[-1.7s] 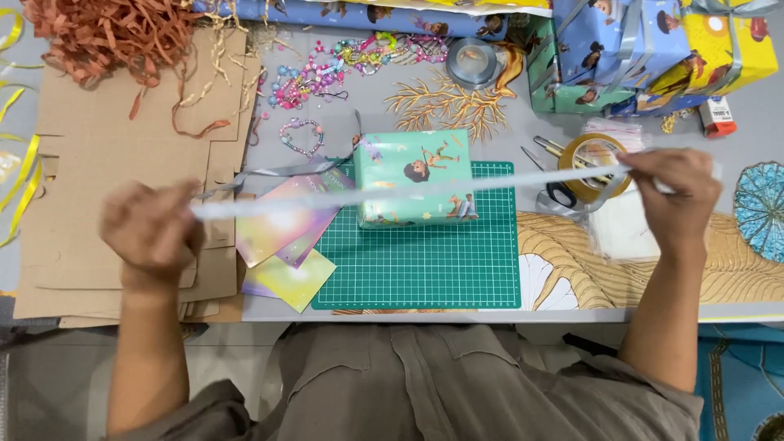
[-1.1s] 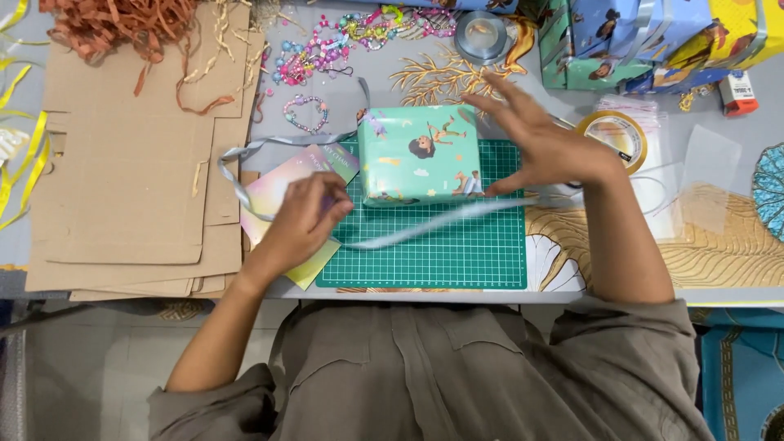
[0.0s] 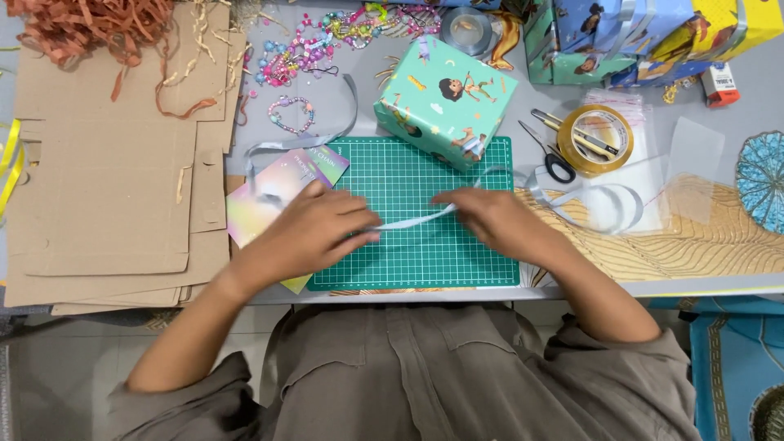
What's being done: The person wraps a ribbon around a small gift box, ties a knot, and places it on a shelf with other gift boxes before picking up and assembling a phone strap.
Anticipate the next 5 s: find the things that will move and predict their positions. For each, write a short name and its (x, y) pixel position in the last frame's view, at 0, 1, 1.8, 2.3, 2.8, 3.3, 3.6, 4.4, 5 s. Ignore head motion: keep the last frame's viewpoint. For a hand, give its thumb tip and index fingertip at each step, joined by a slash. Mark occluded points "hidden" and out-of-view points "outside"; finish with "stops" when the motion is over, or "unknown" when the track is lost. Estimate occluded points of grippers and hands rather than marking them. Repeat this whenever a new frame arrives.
small mint-green wrapped gift box: (446, 100) (446, 100) (446, 100) (446, 100) (446, 100) (446, 100) (446, 104) (414, 162) (469, 118)
long silver-blue satin ribbon: (404, 223) (396, 166) (424, 227) (431, 201) (417, 190) (379, 178) (389, 181) (289, 151) (395, 173)
left hand: (376, 238)/(375, 230) (167, 187)/(145, 124) (405, 226)/(410, 232) (334, 186)/(325, 206) (370, 202)/(360, 214) (306, 170)/(308, 177) (352, 174)/(350, 177) (365, 185)/(361, 197) (366, 177)/(368, 181)
right hand: (462, 210)/(435, 204) (513, 181)/(495, 167) (437, 224)/(415, 201) (569, 229)/(558, 234) (593, 206)/(539, 173) (448, 195)/(461, 200) (466, 181)/(481, 87) (435, 228)/(465, 162) (535, 183)/(502, 145)

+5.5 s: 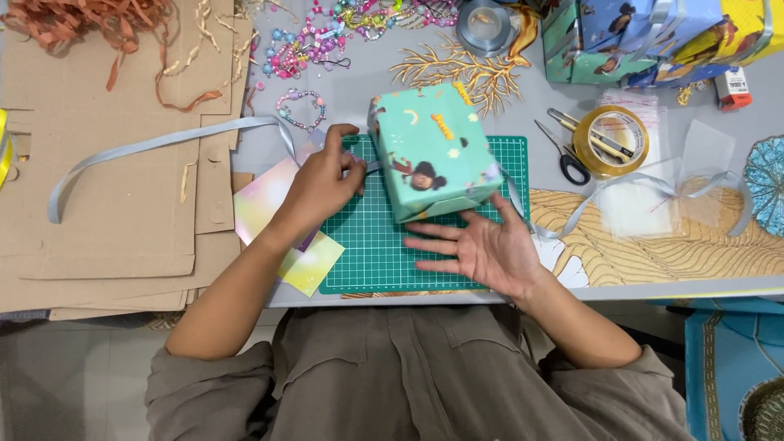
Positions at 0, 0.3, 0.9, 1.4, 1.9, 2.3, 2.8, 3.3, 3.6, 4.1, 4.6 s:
small mint-green wrapped gift box: (435, 152) (427, 173) stops
long silver-blue satin ribbon: (371, 170) (289, 141) (348, 178) (331, 183) (344, 134) (348, 170) (361, 180) (357, 183) (374, 180) (351, 193) (358, 205)
left hand: (360, 167)/(358, 134) (362, 169)/(362, 135) (310, 179)/(321, 152) (254, 152)/(258, 130) (281, 2)/outside (179, 17)/(184, 8) (316, 204)/(324, 180) (315, 194)/(309, 201) (362, 113)/(372, 105) outside (23, 12)/outside
right hand: (497, 187)/(432, 202) (488, 212)/(489, 218) (534, 149)/(518, 140) (511, 167)/(501, 166) (544, 90)/(479, 82) (486, 107)/(464, 114) (493, 181)/(501, 154) (518, 141)/(523, 137) (508, 146)/(511, 144) outside (515, 158)/(539, 165)

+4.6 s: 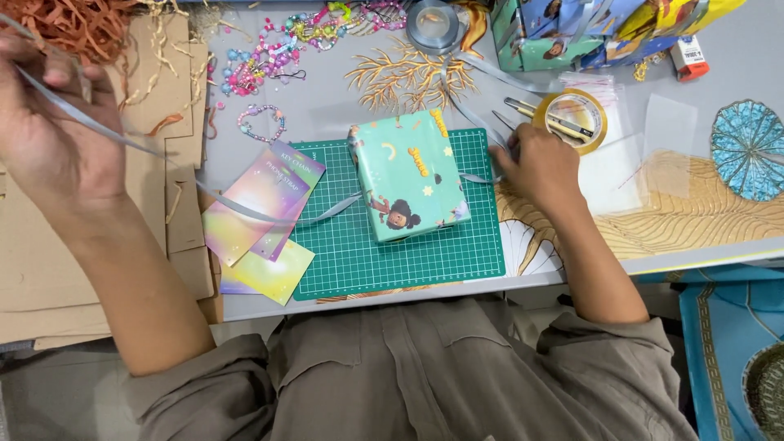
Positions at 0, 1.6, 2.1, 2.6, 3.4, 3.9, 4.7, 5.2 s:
small mint-green wrapped gift box: (409, 174) (409, 174) (409, 174) (409, 174) (406, 185) (397, 177) (373, 138) (394, 164)
long silver-blue satin ribbon: (339, 207) (372, 134) (424, 174) (449, 193) (467, 153) (461, 176) (443, 191) (457, 173)
left hand: outside/(2, 36) (426, 11)/(416, 29) (419, 130)/(416, 107) (325, 208)/(321, 187) (380, 253)/(376, 194) (373, 245)/(363, 188) (359, 213)/(320, 145) (378, 231)/(363, 172)
right hand: (492, 147)/(516, 151) outside/(674, 5) unknown

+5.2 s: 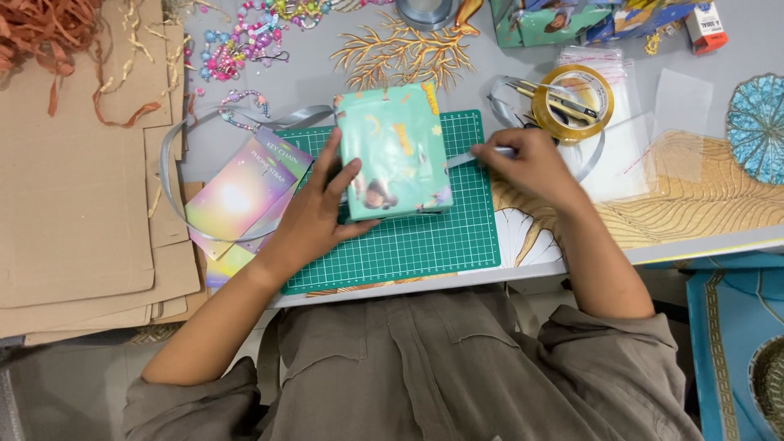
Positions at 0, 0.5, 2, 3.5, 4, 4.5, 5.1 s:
small mint-green wrapped gift box: (392, 152) (390, 155) (390, 155) (381, 182) (400, 189) (403, 197) (398, 199)
long silver-blue satin ribbon: (461, 159) (469, 122) (343, 176) (397, 166) (405, 184) (401, 184) (398, 187)
left hand: (379, 221)/(360, 161) (356, 234)/(335, 156) (355, 134)/(380, 128) (374, 120)/(369, 115) (379, 128)/(366, 130) (367, 121)/(357, 129) (363, 127)/(354, 133)
right hand: (476, 149)/(481, 163) (522, 50)/(532, 83) (400, 107)/(323, 89) (421, 204)/(430, 199) (415, 246)/(414, 245) (419, 245)/(415, 242) (430, 270)/(434, 272)

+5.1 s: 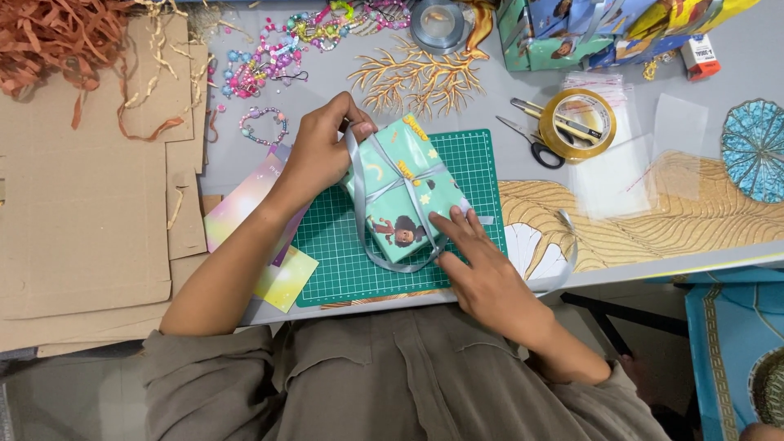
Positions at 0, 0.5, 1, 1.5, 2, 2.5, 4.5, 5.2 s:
small mint-green wrapped gift box: (405, 189) (407, 190) (409, 188) (409, 183) (406, 183) (396, 160) (383, 198) (380, 191)
long silver-blue satin ribbon: (404, 179) (404, 184) (411, 165) (416, 178) (410, 178) (396, 158) (394, 183) (393, 176)
left hand: (372, 122)/(362, 128) (376, 130)/(365, 131) (374, 129)/(366, 131) (382, 119)/(374, 122) (375, 116)/(368, 127) (344, 92)/(347, 113) (294, 160)/(312, 179) (421, 265)/(425, 257)
right hand: (435, 259)/(438, 261) (448, 261)/(446, 259) (474, 240)/(455, 246) (452, 278)/(446, 285) (445, 267)/(449, 271) (448, 211)/(451, 214) (462, 202)/(399, 213) (440, 218)/(412, 214)

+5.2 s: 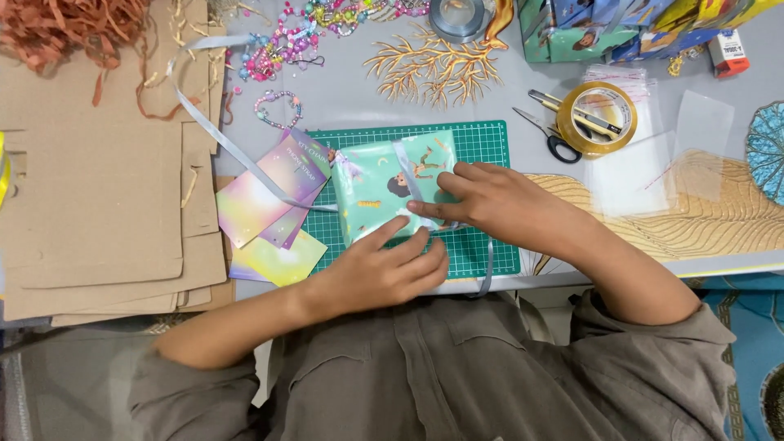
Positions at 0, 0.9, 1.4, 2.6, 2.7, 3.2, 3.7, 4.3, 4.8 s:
small mint-green wrapped gift box: (394, 186) (401, 182) (400, 179) (397, 181) (399, 182) (402, 180) (411, 180) stops
long silver-blue satin ribbon: (408, 172) (412, 174) (405, 173) (403, 176) (403, 177) (409, 193) (415, 196) (420, 200) (414, 188)
left hand: (434, 262)/(437, 254) (420, 230)/(428, 234) (412, 229)/(416, 229) (271, 163)/(283, 133) (277, 165)/(284, 126) (411, 163)/(415, 136) (407, 178)/(431, 153) (408, 168)/(437, 159) (423, 147)/(431, 153)
right hand: (454, 215)/(426, 210) (469, 193)/(436, 205) (467, 193)/(441, 207) (466, 190)/(448, 209) (467, 190)/(449, 208) (471, 191)/(451, 203) (561, 147)/(540, 157) (561, 109)/(552, 113) (344, 107)/(361, 119)

